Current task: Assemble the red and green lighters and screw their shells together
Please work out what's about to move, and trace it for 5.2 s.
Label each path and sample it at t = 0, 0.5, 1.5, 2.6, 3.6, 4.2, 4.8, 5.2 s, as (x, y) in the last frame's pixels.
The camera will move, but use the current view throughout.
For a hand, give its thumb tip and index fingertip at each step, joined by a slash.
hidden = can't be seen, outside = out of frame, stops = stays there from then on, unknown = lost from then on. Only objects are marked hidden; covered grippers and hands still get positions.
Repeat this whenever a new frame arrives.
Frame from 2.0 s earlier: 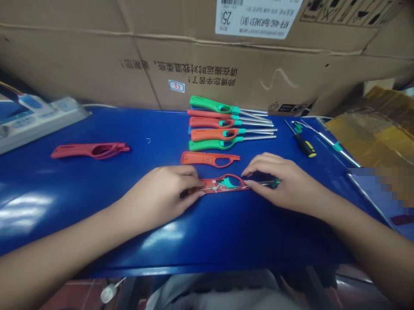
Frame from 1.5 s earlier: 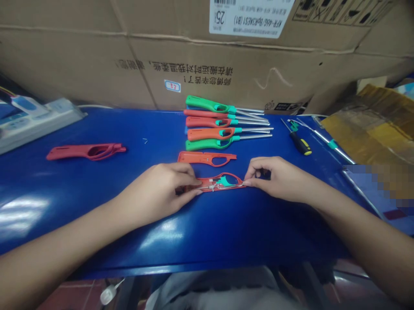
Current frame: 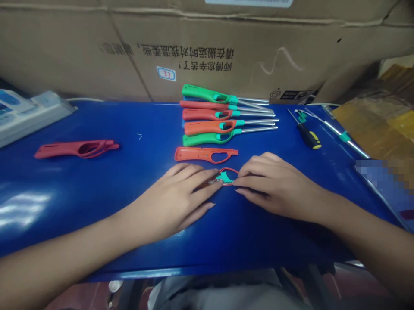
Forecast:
orange-red lighter shell half: (206, 155) (206, 155) (210, 155) (224, 168) (217, 177) (217, 176) (216, 178) (217, 172)
left hand: (211, 203)/(224, 185) (211, 202)/(225, 186) (195, 179)/(211, 168) (197, 179)/(207, 163) (195, 190)/(199, 179) (199, 189)/(201, 177) (197, 191)/(199, 179) (202, 184)/(203, 174)
right hand: (241, 190)/(235, 188) (239, 196)/(234, 191) (253, 166)/(227, 162) (240, 179)/(231, 157) (231, 188)/(225, 171) (230, 185)/(225, 170) (229, 186)/(222, 167) (235, 182)/(236, 172)

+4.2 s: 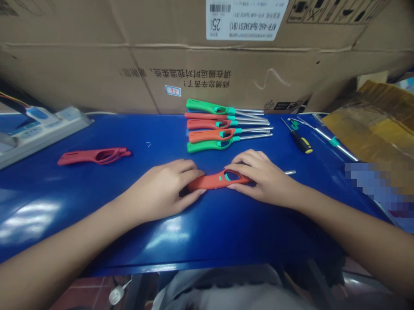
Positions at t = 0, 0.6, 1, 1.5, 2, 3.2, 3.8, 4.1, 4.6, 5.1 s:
orange-red lighter with metal nozzle: (221, 182) (222, 182) (221, 177) (223, 171) (221, 182) (227, 190) (229, 183) (219, 159) (220, 162) (221, 169)
orange-red lighter shell half: (219, 179) (218, 181) (219, 175) (221, 169) (217, 179) hidden hidden hidden hidden hidden
left hand: (203, 189)/(204, 180) (201, 191)/(202, 181) (206, 185)/(206, 176) (201, 177)/(199, 173) (209, 192)/(198, 187) (222, 200)/(216, 194) (216, 191)/(213, 185) (200, 171)/(196, 170) (199, 171)/(201, 160) (205, 176)/(207, 164)
right hand: (231, 186)/(225, 173) (229, 188)/(223, 170) (235, 183)/(236, 175) (239, 175)/(246, 172) (235, 183)/(239, 179) (234, 196)/(232, 190) (243, 184)/(247, 184) (258, 161)/(255, 139) (259, 161)/(254, 161) (248, 168)/(246, 164)

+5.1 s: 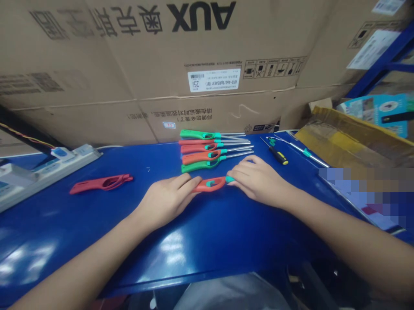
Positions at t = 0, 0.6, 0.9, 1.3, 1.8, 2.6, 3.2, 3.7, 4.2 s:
orange-red lighter with metal nozzle: (208, 184) (211, 195) (214, 191) (215, 186) (215, 186) (205, 190) (209, 190) (230, 198) (232, 198)
black and yellow screwdriver: (278, 155) (278, 155) (278, 155) (278, 155) (276, 150) (158, 150) (166, 141) (244, 150) (242, 156)
tiny silver screw: (148, 168) (148, 168) (148, 168) (148, 168) (148, 168) (148, 168) (144, 159) (208, 169) (209, 185)
left hand: (196, 192)/(198, 182) (200, 204)/(201, 197) (206, 201)/(205, 194) (202, 194)/(203, 182) (198, 195)/(201, 185) (198, 196)/(199, 191) (197, 198)/(204, 188) (207, 210)/(220, 193) (212, 209)/(220, 194)
right hand: (231, 182)/(231, 179) (230, 191)/(230, 195) (231, 189)/(234, 192) (237, 184)/(241, 181) (272, 154)/(276, 153) (145, 149)/(148, 156) (152, 138)/(156, 146) (246, 130)/(244, 146) (239, 148)/(238, 151)

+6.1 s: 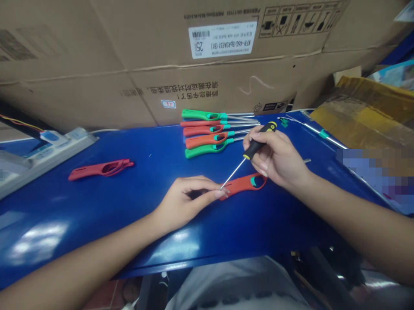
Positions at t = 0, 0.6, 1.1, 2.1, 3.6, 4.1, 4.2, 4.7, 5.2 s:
orange-red lighter with metal nozzle: (243, 183) (235, 187) (241, 187) stops
black and yellow screwdriver: (257, 144) (255, 154) (246, 160) (254, 144) (252, 148) (249, 150) (248, 151) (245, 153) (241, 158)
tiny silver screw: (221, 189) (230, 208) (223, 196) (219, 188) (218, 187) (218, 193) stops
left hand: (224, 194)/(228, 194) (232, 209)/(235, 211) (229, 206)/(229, 197) (223, 194)/(222, 193) (221, 193)/(223, 192) (225, 202)/(226, 184) (225, 202)/(227, 185) stops
right hand: (251, 135)/(256, 138) (233, 179)/(236, 118) (231, 179)/(231, 140) (241, 154)/(249, 121) (240, 161)/(245, 127) (236, 164)/(237, 132) (236, 164)/(237, 133) (233, 169)/(231, 137) (231, 174)/(228, 144)

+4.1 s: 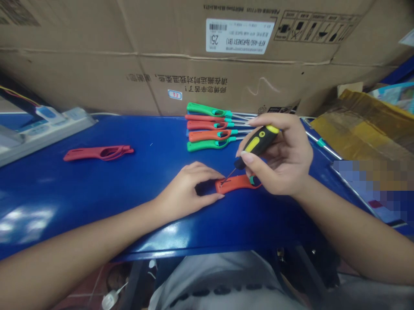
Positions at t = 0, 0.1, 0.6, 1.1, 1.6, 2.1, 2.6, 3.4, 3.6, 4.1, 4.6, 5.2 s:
black and yellow screwdriver: (257, 146) (256, 146) (253, 149) (249, 152) (234, 157) (243, 153) (243, 145) (249, 153) (251, 151) (247, 153) (254, 157) (253, 156)
left hand: (224, 196)/(226, 180) (224, 196)/(227, 180) (222, 195)/(228, 182) (223, 196)/(229, 182) (228, 197)/(232, 183) (229, 194)/(235, 180) (230, 193)/(238, 180) (231, 194)/(241, 180) (232, 194)/(241, 181) (232, 194)/(240, 181) (231, 195)/(239, 182) (231, 193)/(237, 184)
right hand: (243, 158)/(248, 127) (243, 158)/(248, 128) (239, 163)/(241, 132) (235, 168)/(238, 137) (227, 169)/(215, 143) (235, 149)/(225, 132) (249, 142)/(228, 119) (248, 155)/(232, 140) (261, 147)/(234, 133) (247, 152)/(231, 134) (251, 158)/(234, 137) (238, 171)/(237, 148)

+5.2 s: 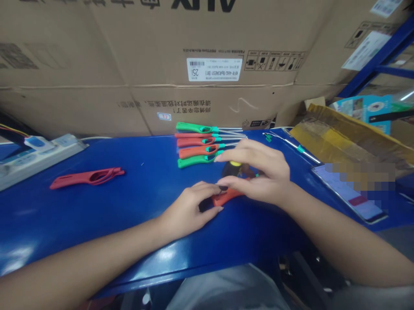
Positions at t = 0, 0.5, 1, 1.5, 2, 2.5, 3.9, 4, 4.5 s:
black and yellow screwdriver: (231, 171) (225, 169) (228, 170) (232, 177) (227, 175) (224, 182) (226, 172) (232, 173) (224, 171)
right hand: (219, 186)/(216, 166) (232, 170)/(211, 153) (225, 173)/(214, 164) (222, 188)/(215, 168) (235, 171)/(211, 170) (223, 185)/(206, 170) (221, 182)/(210, 163) (220, 188)/(212, 160) (223, 172)/(210, 158)

